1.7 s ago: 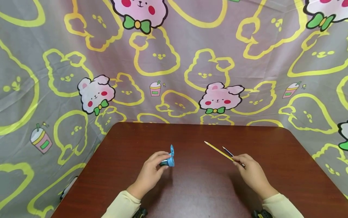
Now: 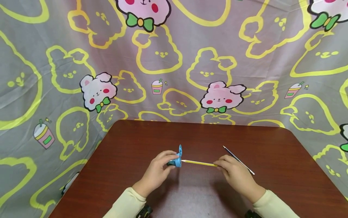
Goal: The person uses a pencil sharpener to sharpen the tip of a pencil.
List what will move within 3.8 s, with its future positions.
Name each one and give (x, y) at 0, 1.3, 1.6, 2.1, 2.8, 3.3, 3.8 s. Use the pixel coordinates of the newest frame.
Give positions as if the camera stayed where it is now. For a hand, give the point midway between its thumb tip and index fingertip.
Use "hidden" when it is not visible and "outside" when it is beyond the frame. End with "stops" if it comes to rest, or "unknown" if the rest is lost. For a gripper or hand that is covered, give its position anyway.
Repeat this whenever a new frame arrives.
right hand: (216, 167) (211, 163) (213, 163) (212, 170) (208, 172) (209, 163) (207, 165)

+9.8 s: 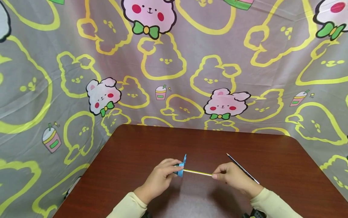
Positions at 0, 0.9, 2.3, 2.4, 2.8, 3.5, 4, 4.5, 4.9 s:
right hand: (211, 178) (212, 179) (208, 178) (211, 181) (209, 170) (210, 177) (208, 174) (207, 167) (207, 174)

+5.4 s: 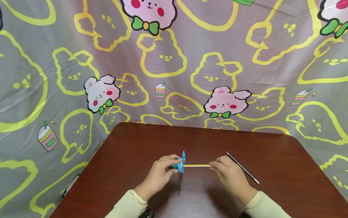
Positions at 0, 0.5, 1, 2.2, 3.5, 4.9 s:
right hand: (208, 166) (208, 175) (206, 173) unknown

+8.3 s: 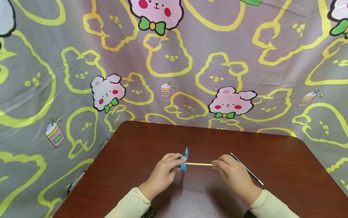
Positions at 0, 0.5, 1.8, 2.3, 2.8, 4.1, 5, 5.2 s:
yellow pencil: (202, 165) (202, 166) (203, 166) (204, 167) (207, 166) (218, 160) (230, 158) (231, 159)
right hand: (212, 165) (211, 169) (213, 170) (215, 171) (219, 170) (228, 168) (238, 167) (239, 168)

